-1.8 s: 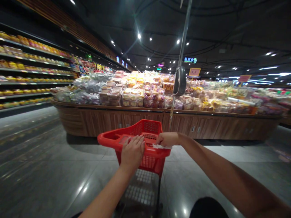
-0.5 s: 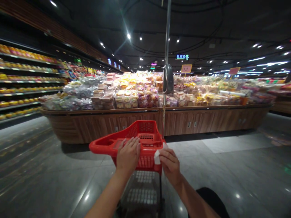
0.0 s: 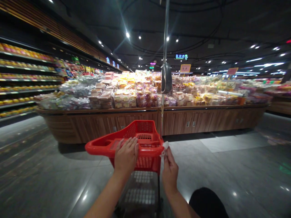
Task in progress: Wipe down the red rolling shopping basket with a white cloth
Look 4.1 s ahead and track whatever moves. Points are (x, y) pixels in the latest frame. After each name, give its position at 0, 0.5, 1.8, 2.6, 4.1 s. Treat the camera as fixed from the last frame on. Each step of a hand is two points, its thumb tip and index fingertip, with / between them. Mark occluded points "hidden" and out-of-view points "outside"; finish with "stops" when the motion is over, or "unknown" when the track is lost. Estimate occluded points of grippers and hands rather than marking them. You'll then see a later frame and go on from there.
red shopping basket cart: (140, 154) (138, 155) (138, 156) (140, 155) (151, 155)
white cloth: (165, 148) (163, 147) (162, 155) (152, 156) (145, 163)
left hand: (138, 145)/(139, 139) (134, 147)/(137, 141) (123, 156)/(125, 146) (140, 165)/(135, 172) (133, 166)/(130, 168)
right hand: (166, 154)/(167, 144) (166, 156)/(163, 145) (166, 151)/(161, 147) (152, 154)/(146, 155) (149, 166)/(146, 171)

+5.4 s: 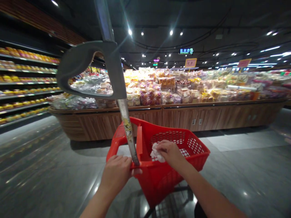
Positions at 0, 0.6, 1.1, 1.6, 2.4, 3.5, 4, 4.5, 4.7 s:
red shopping basket cart: (159, 163) (159, 160) (158, 160) (158, 160) (157, 157) (158, 159) (161, 166) stops
white cloth: (157, 153) (136, 159) (135, 143) (135, 147) hidden hidden hidden (136, 153) (138, 148)
left hand: (137, 165)/(129, 167) (133, 168)/(127, 168) (135, 168)/(126, 170) (135, 168)/(127, 170) (136, 172)/(127, 172) (137, 171)/(127, 172) (136, 169)/(127, 171) (135, 167)/(127, 168) (135, 166)/(126, 167)
right hand: (158, 150)/(154, 154) (138, 153)/(136, 157) (140, 142)/(138, 144) (139, 150)/(135, 149) unknown

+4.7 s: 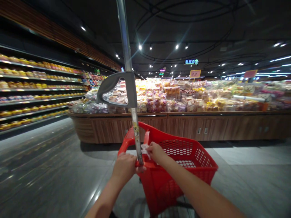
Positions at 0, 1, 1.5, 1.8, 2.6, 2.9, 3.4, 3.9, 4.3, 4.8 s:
red shopping basket cart: (167, 165) (165, 163) (165, 163) (165, 163) (165, 163) (165, 163) (163, 160) (162, 155) stops
white cloth: (145, 150) hidden hidden hidden (169, 198) (175, 164) (153, 166) (154, 160) (153, 162) (154, 166)
right hand: (148, 154)/(145, 156) (167, 175)/(169, 177) (161, 158)/(161, 160) (161, 158)/(161, 160) (179, 188)/(174, 188) (176, 178)/(176, 180) (160, 177)/(153, 175) (158, 167)/(154, 160) (153, 161)/(153, 162) (154, 159)/(154, 163)

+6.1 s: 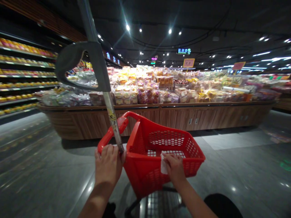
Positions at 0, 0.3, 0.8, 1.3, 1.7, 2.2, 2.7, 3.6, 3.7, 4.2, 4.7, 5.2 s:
red shopping basket cart: (153, 153) (152, 153) (152, 153) (150, 152) (151, 152) (151, 153) (150, 150) (143, 152) (142, 151) (139, 152) (138, 152) (136, 150)
white cloth: (164, 163) (137, 158) (174, 162) (169, 160) (147, 159) (165, 162) (165, 161) (187, 168) (184, 164) (182, 166) (183, 167) (181, 168)
left hand: (125, 152)/(119, 150) (126, 152)/(120, 150) (124, 150)/(119, 150) (120, 148)/(116, 147) (122, 149)/(117, 148) (121, 149)/(116, 148) (148, 158)/(149, 154) (139, 156)/(134, 155) (137, 156)/(133, 155) (133, 156)/(129, 155) (131, 156)/(127, 155) (171, 162)/(168, 163)
right hand: (164, 160)/(160, 154) (139, 157)/(135, 153) (174, 158)/(171, 154) (170, 159)/(166, 154) (149, 154)/(145, 156) (165, 159)/(161, 158) (166, 159)/(162, 159) (186, 167)/(182, 165) (184, 167)/(180, 166) (184, 171)/(179, 167) (184, 172)/(179, 168) (183, 165)/(181, 166)

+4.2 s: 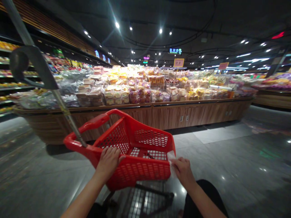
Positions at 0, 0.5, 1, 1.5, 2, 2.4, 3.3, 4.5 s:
white cloth: (171, 160) (172, 161) (170, 162) (169, 164) (171, 159) (169, 163) (165, 167) (167, 156)
left hand: (123, 155)/(120, 155) (121, 155)/(118, 155) (160, 158)/(158, 159) (160, 158)/(157, 164) (157, 162)/(156, 167) (154, 166)/(152, 171) (148, 168)/(146, 174) (156, 188)/(152, 194)
right hand: (173, 164)/(169, 162) (173, 165)/(168, 163) (172, 159)/(170, 160) (171, 160)/(170, 163) (171, 157)/(171, 161) (170, 158)/(170, 161) (167, 161)/(167, 164) (168, 153)/(168, 155)

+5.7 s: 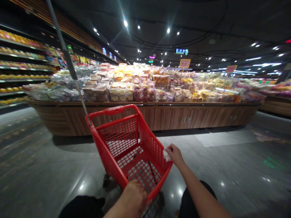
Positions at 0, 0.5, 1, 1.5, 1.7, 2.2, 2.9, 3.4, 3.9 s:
red shopping basket cart: (130, 151) (131, 145) (131, 145) (132, 144) (132, 145) (132, 146) (132, 147) (132, 146) (132, 149)
white cloth: (167, 154) (170, 167) (163, 156) (162, 156) (162, 166) (158, 155) (153, 144) (154, 147) (154, 148)
left hand: (149, 201)/(143, 203) (153, 186)/(152, 176) (157, 171)/(154, 173) (152, 172)/(149, 177) (151, 173)/(147, 178) (151, 174)/(146, 179) (149, 177)/(145, 182) (147, 180)/(144, 185) (145, 186)/(142, 192)
right hand: (167, 149)/(168, 151) (169, 161)/(170, 164) (164, 150)/(165, 153) (162, 151)/(163, 154) (162, 160)/(164, 162) (159, 150)/(160, 152) (154, 141)/(156, 143) (155, 145)/(157, 147) (155, 145)/(157, 147)

